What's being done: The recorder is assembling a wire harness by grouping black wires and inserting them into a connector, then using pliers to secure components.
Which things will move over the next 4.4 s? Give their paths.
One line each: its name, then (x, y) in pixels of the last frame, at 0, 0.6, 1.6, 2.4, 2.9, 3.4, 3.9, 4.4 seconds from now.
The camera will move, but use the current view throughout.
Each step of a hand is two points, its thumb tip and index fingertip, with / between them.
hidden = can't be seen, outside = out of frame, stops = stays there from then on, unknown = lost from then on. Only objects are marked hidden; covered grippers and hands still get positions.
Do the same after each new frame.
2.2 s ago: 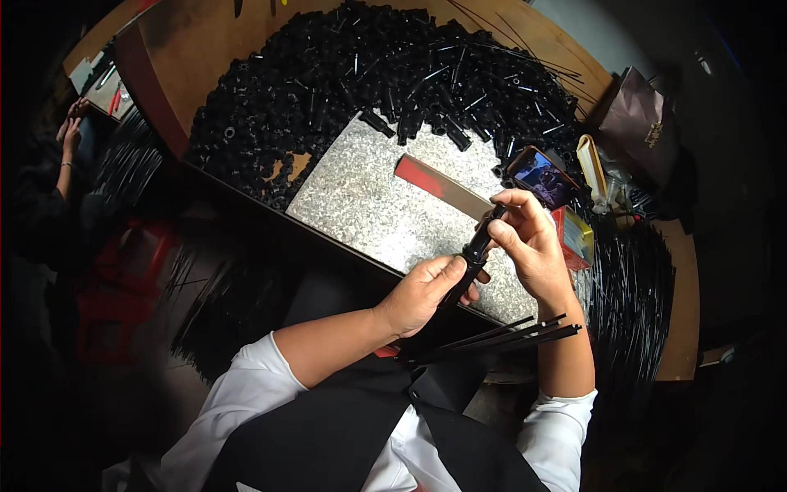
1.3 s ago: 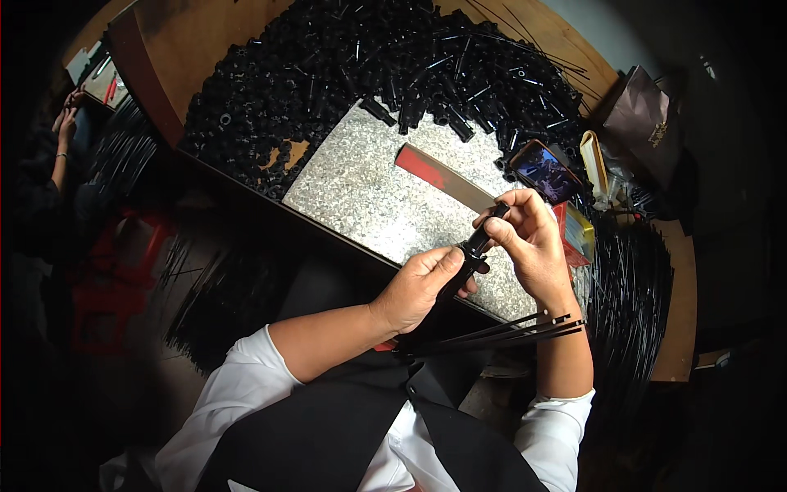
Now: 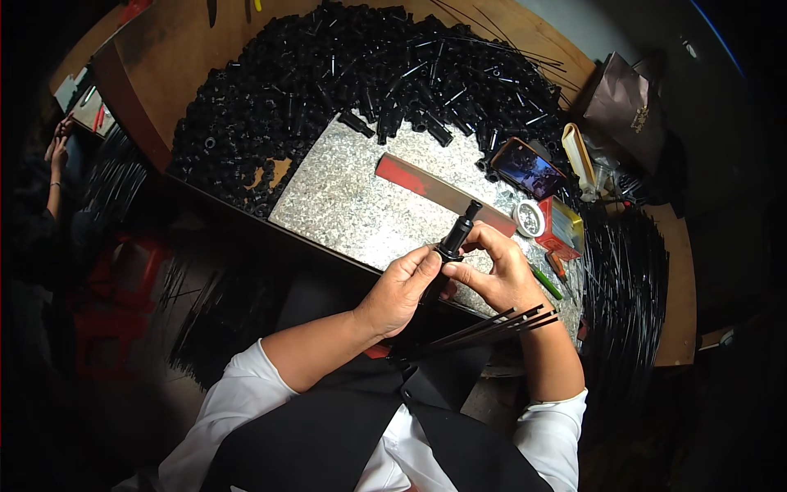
black plastic tubular connector: (457, 234) (462, 236) (452, 232) (428, 222) (423, 225) stops
bundle of thin black rods: (455, 337) (460, 338) (441, 329) (398, 308) (395, 306) (398, 304) (399, 299) (400, 286)
left hand: (437, 254)/(461, 255) (438, 258)/(463, 254) (430, 249)/(458, 254) (410, 239)/(437, 242) (408, 244)/(433, 243) (411, 249)/(436, 243) (405, 253)/(429, 242) (405, 259)/(427, 242)
right hand: (448, 270)/(459, 252) (453, 272)/(457, 251) (435, 275)/(442, 246) (424, 263)/(424, 275) (424, 265)/(419, 279) (418, 266)/(423, 284) (414, 272)/(425, 275) (416, 277)/(412, 272)

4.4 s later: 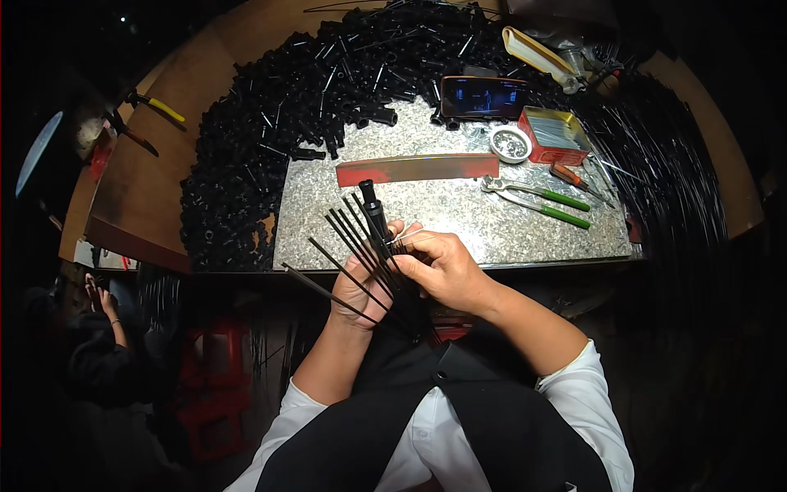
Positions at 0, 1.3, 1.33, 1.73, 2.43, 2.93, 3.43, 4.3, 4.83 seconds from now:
black plastic tubular connector: (375, 215) (376, 230) (376, 231) (364, 223) (309, 198) (308, 201) (298, 206) (298, 210) (305, 215)
bundle of thin black rods: (385, 278) (391, 280) (392, 281) (377, 271) (316, 242) (311, 248) (307, 247) (305, 251) (310, 256)
left hand: (372, 253)/(395, 226) (382, 258)/(408, 227) (384, 259)/(409, 227) (371, 246)/(400, 216) (323, 229)/(321, 220) (318, 232)/(319, 223) (315, 232)/(314, 228) (314, 234)/(311, 228) (320, 240)/(318, 236)
right hand: (395, 263)/(395, 259) (396, 263)/(405, 276) (397, 265)/(406, 277) (386, 256)/(398, 269) (336, 236)/(358, 242) (337, 249)/(356, 250) (333, 251)/(354, 253) (331, 248)/(350, 249) (337, 253)/(354, 249)

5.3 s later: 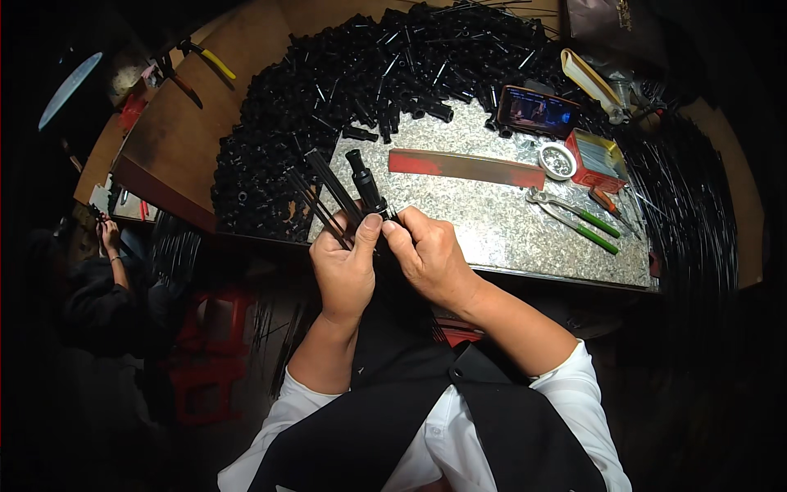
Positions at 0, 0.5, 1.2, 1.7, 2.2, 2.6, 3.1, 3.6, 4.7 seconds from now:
black plastic tubular connector: (365, 183) (367, 183) (371, 188) (365, 194) (356, 201) (351, 201) (346, 204) (343, 204) (346, 194)
bundle of thin black rods: (358, 230) (360, 229) (360, 231) (359, 235) (353, 240) (347, 241) (345, 242) (343, 245) (352, 241)
left hand: (374, 213)/(374, 211) (378, 212)/(374, 210) (378, 218)/(377, 209) (375, 226)/(373, 217) (369, 231)/(368, 223) (366, 229)/(363, 211) (359, 230)/(357, 214) stops
right hand: (390, 224)/(400, 233) (392, 222)/(403, 235) (394, 228)/(399, 232) (391, 232)/(403, 244) (383, 244)/(397, 246) (376, 247)/(396, 249) (372, 250)/(391, 254) (375, 246)/(391, 256) (375, 236)/(388, 244)

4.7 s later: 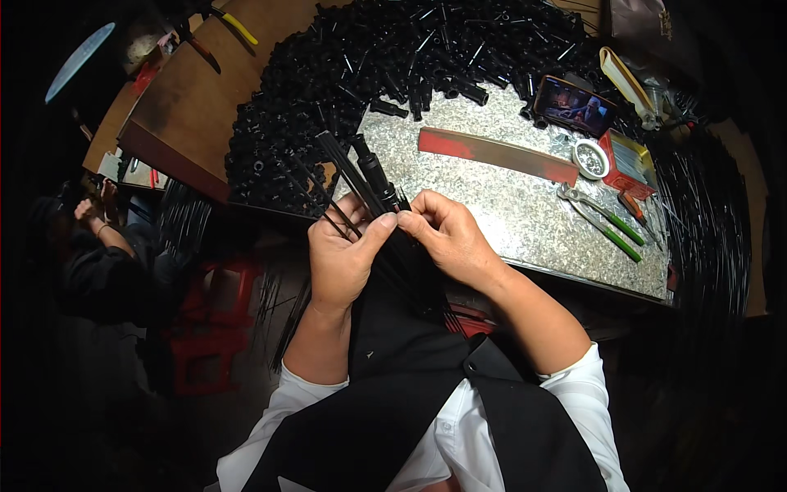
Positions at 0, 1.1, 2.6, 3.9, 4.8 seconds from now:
black plastic tubular connector: (374, 171) (365, 187) (364, 188) (360, 190) (348, 193)
bundle of thin black rods: (376, 221) (364, 231) (362, 230) (357, 231) (355, 226)
left hand: (385, 212)/(382, 191) (381, 223)/(380, 200) (383, 222)/(375, 192) (380, 224)/(374, 196) (389, 218)/(357, 183)
right hand: (400, 218)/(413, 228) (394, 235)/(413, 244) (397, 237)/(415, 247) (396, 233)/(409, 241) (387, 222)/(400, 231)

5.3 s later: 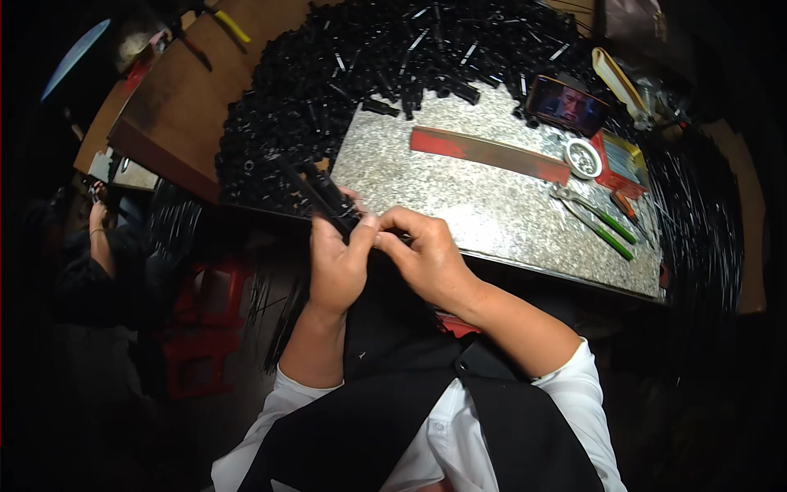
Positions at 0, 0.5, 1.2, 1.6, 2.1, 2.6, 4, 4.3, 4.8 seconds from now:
black plastic tubular connector: (330, 193) (326, 200) (338, 206) (335, 200) (344, 229) (363, 217) (350, 209) stops
bundle of thin black rods: (341, 224) (336, 230) (339, 232) (334, 227) (325, 242) (348, 234) (338, 219) (342, 214) (345, 221)
left hand: (370, 217)/(355, 195) (375, 222)/(362, 216) (380, 233)/(367, 216) (388, 226)/(385, 218) (391, 234)/(380, 228) (377, 268)/(396, 223) (412, 225)/(389, 222) (413, 217)/(397, 211) (425, 242)/(393, 215)
right hand: (376, 236)/(379, 236) (374, 241)/(391, 241) (381, 249)/(395, 240) (387, 246)/(401, 231) (397, 262)/(411, 237) (430, 256)/(442, 235) (584, 225)/(596, 217) (597, 233)/(611, 226) (586, 239)/(603, 239)

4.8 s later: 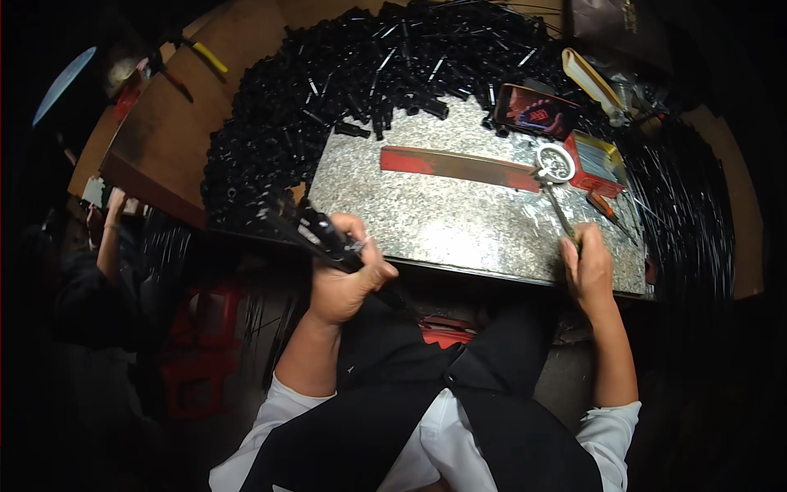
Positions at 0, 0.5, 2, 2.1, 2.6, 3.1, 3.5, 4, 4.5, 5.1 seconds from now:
black plastic tubular connector: (325, 231) (364, 240) (371, 273) (356, 258) (347, 256) (361, 238) (381, 233) (384, 234) (377, 221) (399, 241)
bundle of thin black rods: (316, 244) (351, 254) (350, 281) (336, 268) (323, 260) (341, 248) (360, 242) (364, 239) (358, 228) (377, 245)
green-handled pincer pliers: (562, 219) (504, 243) (458, 337) (449, 324) (443, 328) (449, 311) (462, 306) (465, 291) (462, 281) (479, 289)
left hand: (391, 260)/(361, 236) (425, 302)/(392, 229) (412, 333)/(412, 275) (411, 318)/(405, 271) (397, 323)/(396, 271) (404, 311)/(409, 257) (421, 308)/(415, 254) (407, 306)/(411, 259) (418, 295)/(405, 226) (431, 322)/(417, 247)
right hand: (562, 244)/(578, 242) (512, 236)/(537, 225) (475, 380)/(477, 358) (473, 369)/(475, 332) (464, 358)/(468, 330) (481, 345)/(478, 316) (492, 329)/(491, 332) (494, 328)/(487, 299) (489, 309)/(500, 294) (527, 296)/(537, 266)

